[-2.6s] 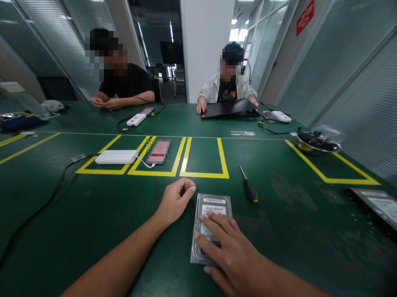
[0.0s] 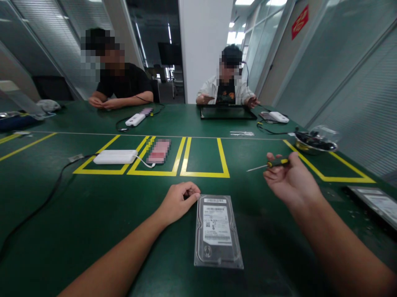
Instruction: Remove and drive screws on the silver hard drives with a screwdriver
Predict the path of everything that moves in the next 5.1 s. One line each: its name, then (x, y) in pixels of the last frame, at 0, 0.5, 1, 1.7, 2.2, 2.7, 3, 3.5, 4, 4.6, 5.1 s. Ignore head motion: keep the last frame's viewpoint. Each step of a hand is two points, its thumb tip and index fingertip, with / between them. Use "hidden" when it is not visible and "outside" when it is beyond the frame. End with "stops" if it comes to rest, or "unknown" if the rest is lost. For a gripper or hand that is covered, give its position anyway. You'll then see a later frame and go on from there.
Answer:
black and yellow screwdriver: (273, 163) (259, 149) (213, 169) (204, 172) (199, 171) stops
right hand: (293, 145)/(279, 157) (267, 137)/(284, 124) (211, 170)/(218, 151) (201, 174)/(206, 157) (197, 171)/(196, 159) (202, 170)/(194, 159) (198, 171)/(193, 163) (202, 169)/(194, 161) (198, 172)/(196, 163) (202, 173)/(195, 165) (204, 171)/(198, 163)

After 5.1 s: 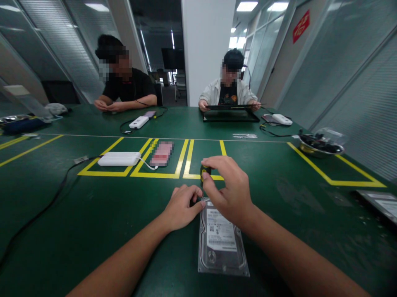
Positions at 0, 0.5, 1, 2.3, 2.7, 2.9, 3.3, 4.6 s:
right hand: (209, 174)/(202, 166) (204, 174)/(202, 167) (200, 176)/(202, 168) (205, 175)/(197, 167) (204, 175)/(198, 169) (204, 175)/(198, 170) (207, 174)/(198, 169) (202, 175)/(202, 165)

